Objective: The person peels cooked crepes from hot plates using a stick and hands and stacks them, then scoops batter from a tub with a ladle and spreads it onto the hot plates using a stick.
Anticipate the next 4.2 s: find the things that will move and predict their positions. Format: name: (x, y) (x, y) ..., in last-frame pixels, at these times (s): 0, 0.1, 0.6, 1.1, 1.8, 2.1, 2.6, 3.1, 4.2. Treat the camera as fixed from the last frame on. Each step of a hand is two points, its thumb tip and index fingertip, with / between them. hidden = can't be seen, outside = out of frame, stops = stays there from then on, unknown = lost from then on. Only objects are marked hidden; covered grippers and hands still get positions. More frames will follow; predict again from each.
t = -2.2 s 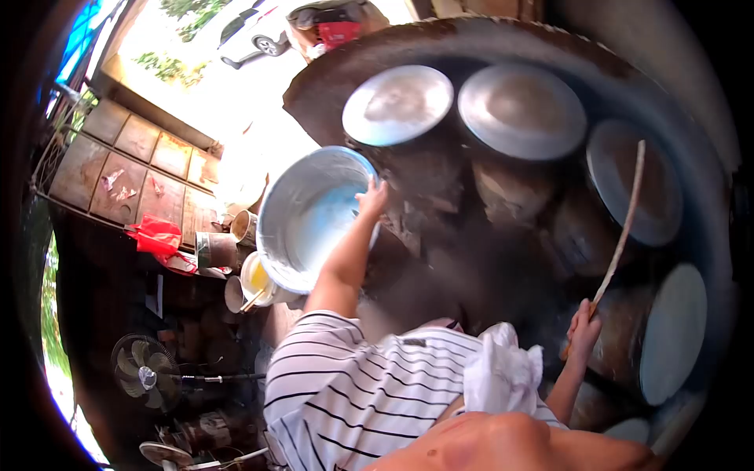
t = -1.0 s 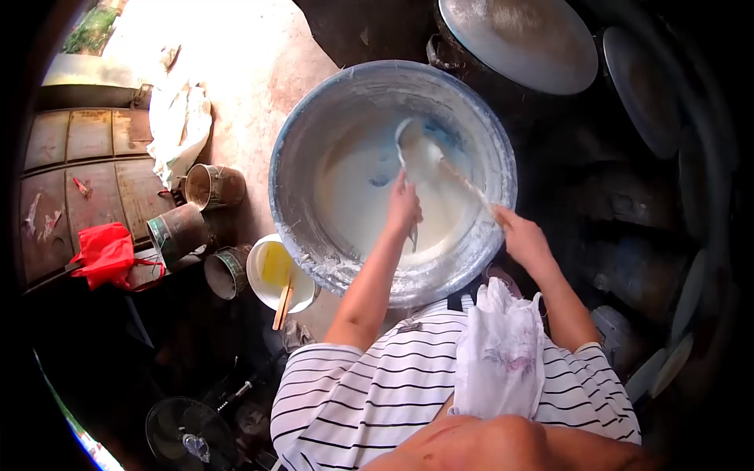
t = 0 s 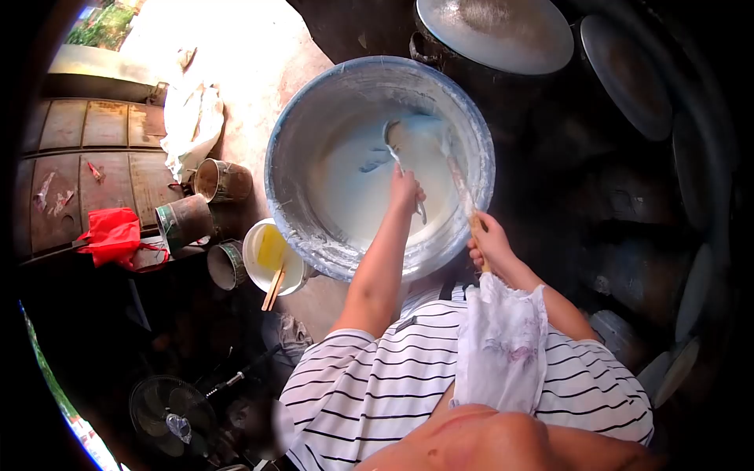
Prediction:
metal ladle: (402, 170) (409, 161) (423, 161) (274, 61) (346, 126) (501, 35) (581, 20) (530, 4) (460, 1)
long wooden spreading stick: (464, 198) (447, 190) (451, 180) (481, 40) (436, 142) (578, 84) (594, 75) (565, 38) (562, 14)
left hand: (412, 170)/(406, 161) (415, 164)/(411, 151) (425, 159)/(424, 168) (250, 104)/(260, 82) (347, 141)/(336, 176) (486, 71)/(467, 113) (578, 23)/(572, 33) (539, 14)/outside (468, 12)/outside
right hand: (474, 228)/(474, 211) (458, 218)/(458, 200) (469, 204)/(462, 185) (565, 143)/(539, 92) (486, 205)/(468, 186) (586, 156)/(580, 120) (591, 110)/(590, 98) (566, 68)/(568, 57) (574, 56)/(570, 47)

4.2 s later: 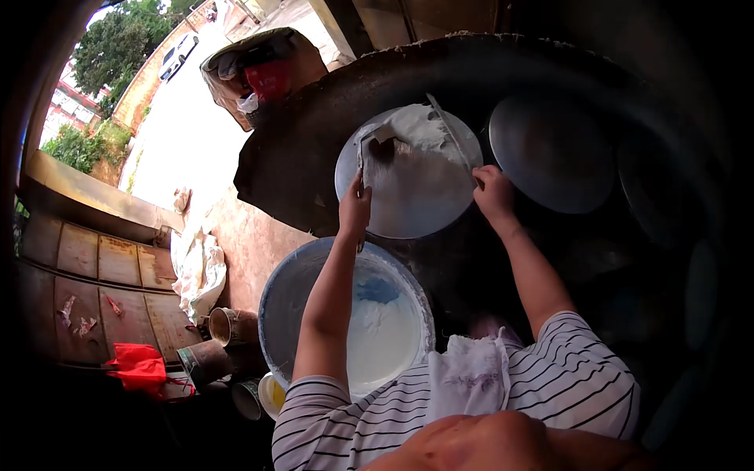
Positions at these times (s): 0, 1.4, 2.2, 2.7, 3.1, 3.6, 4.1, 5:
metal ladle: (360, 179) (362, 179) (350, 213) (385, 198) (312, 266) (277, 318) (369, 253) (421, 192)
long wooden spreading stick: (455, 141) (401, 157) (411, 165) (445, 177) (362, 232) (427, 229) (444, 220) (480, 199)
left hand: (368, 190)/(360, 174) (379, 190)/(357, 180) (379, 216)/(345, 213) (403, 223)/(391, 208) (337, 293)/(299, 258) (309, 343)/(274, 309) (400, 290)/(364, 252) (418, 194)/(419, 213)
right hand: (478, 183)/(472, 175) (441, 159)/(431, 159) (460, 149)/(447, 149) (486, 184)/(478, 183) (387, 261)/(386, 251) (426, 250)/(425, 235) (477, 251)/(469, 238) (522, 228)/(514, 216)

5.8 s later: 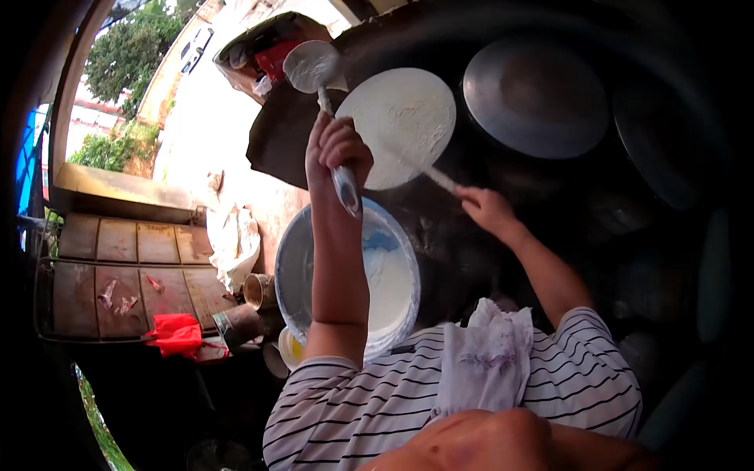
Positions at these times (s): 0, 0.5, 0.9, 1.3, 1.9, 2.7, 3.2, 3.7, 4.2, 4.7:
metal ladle: (328, 115) (589, 85) (575, 75) (525, 64) (488, 83) (536, 143) (569, 152) (538, 158) (497, 117) (445, 161)
long wooden spreading stick: (429, 172) (615, 155) (595, 116) (589, 84) (563, 71) (554, 83) (529, 58) (576, 101) (583, 149) (573, 174)
left hand: (322, 111)/(319, 139) (585, 83)/(579, 90) (581, 87)/(575, 69) (528, 85)/(525, 61) (497, 109)/(484, 89) (559, 192)/(538, 168) (585, 197)/(569, 171) (562, 197)/(540, 172) (498, 157)/(521, 181) (470, 222)/(436, 166)
right hand: (463, 203)/(458, 190) (610, 185)/(614, 173) (590, 143)/(597, 129) (596, 129)/(597, 118) (584, 108)/(575, 98) (596, 98)/(584, 94) (572, 78)/(559, 73) (622, 90)/(609, 86) (602, 178)/(592, 160) (574, 200)/(573, 191)

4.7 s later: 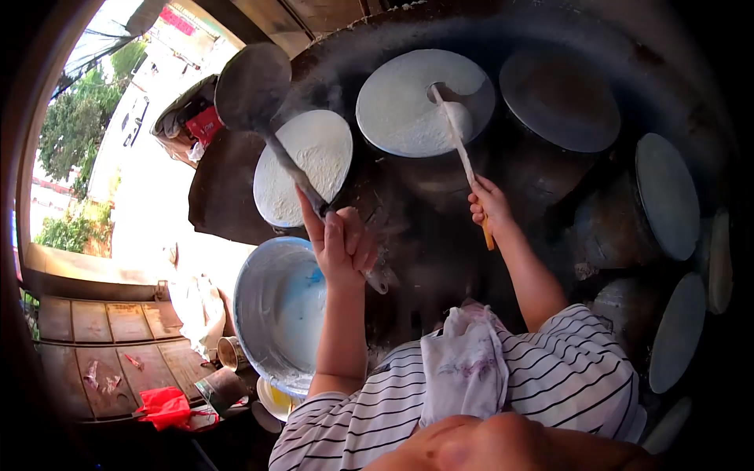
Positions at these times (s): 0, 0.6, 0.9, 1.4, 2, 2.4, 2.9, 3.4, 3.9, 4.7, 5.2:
metal ladle: (300, 177) (381, 113) (429, 86) (417, 76) (426, 110) (471, 28) (606, 95) (556, 74) (550, 63) (533, 62) (553, 89)
long wooden spreading stick: (464, 159) (487, 94) (496, 102) (485, 86) (446, 108) (500, 177) (615, 156) (612, 117) (598, 100) (576, 75) (577, 74)
left hand: (331, 217)/(297, 183) (408, 154)/(377, 125) (444, 115)/(423, 98) (414, 77)/(417, 76) (420, 104)/(416, 116) (465, 30)/(464, 54) (602, 95)/(599, 98) (567, 70)/(561, 69) (556, 72)/(552, 61) (543, 91)/(531, 75) (563, 122)/(551, 100)
right hand: (471, 182)/(470, 174) (504, 117)/(499, 114) (514, 137)/(512, 127) (512, 114)/(505, 104) (479, 140)/(476, 128) (523, 198)/(517, 185) (608, 177)/(612, 172) (604, 129)/(603, 127) (600, 132)/(599, 119) (593, 110)/(587, 102) (604, 105)/(596, 98)

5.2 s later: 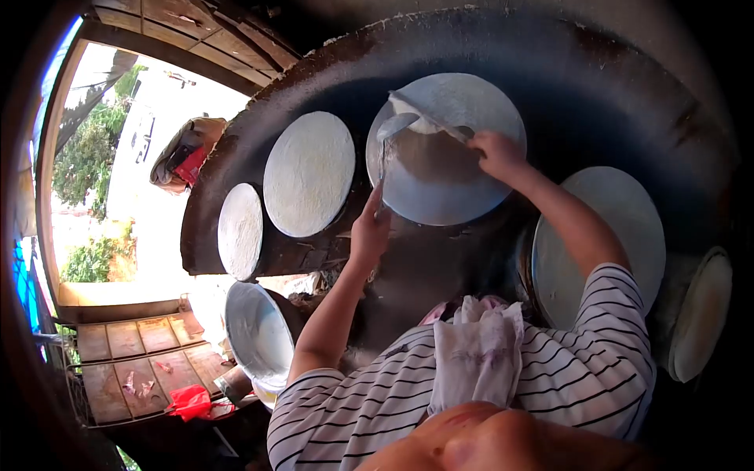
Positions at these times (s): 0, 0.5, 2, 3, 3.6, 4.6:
metal ladle: (382, 171) (400, 210) (262, 234) (259, 263) (366, 208) (363, 156)
long wooden spreading stick: (441, 122) (433, 151) (377, 225) (469, 231) (511, 147) (450, 174)
left hand: (389, 213)/(378, 186) (403, 255)/(394, 228) (257, 253)/(261, 216) (266, 288)/(258, 252) (369, 249)/(366, 206) (359, 173)/(369, 141)
right hand: (484, 156)/(472, 149) (486, 168)/(470, 161) (390, 257)/(392, 242) (471, 271)/(476, 258) (522, 185)/(525, 168) (479, 230)/(475, 209)

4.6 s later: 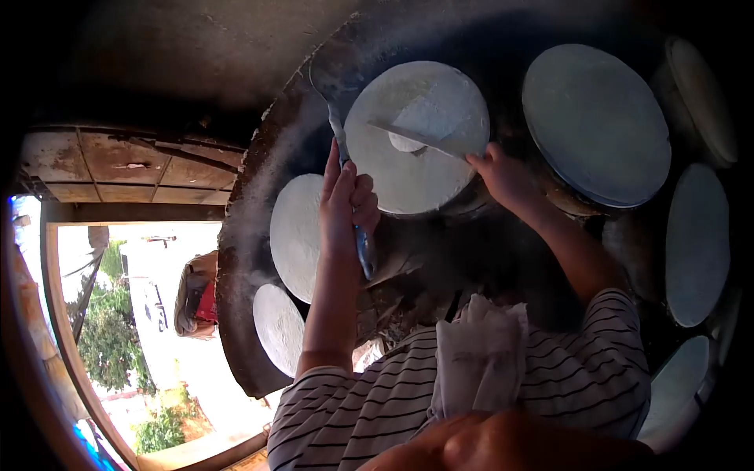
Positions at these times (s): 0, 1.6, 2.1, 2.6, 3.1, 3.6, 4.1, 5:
metal ladle: (343, 153) (347, 422) hidden hidden hidden hidden hidden (381, 384)
long wooden spreading stick: (430, 142) (419, 311) (626, 370) (673, 379) hidden hidden hidden (383, 360)
left hand: (348, 167)/(341, 140) (343, 417)/(345, 424) (358, 362)/(365, 362) (527, 301)/(521, 285) (684, 398)/(681, 384) unknown
right hand: (488, 171)/(472, 156) (459, 338)/(454, 320) (588, 417)/(598, 413) (651, 421)/(651, 422) unknown

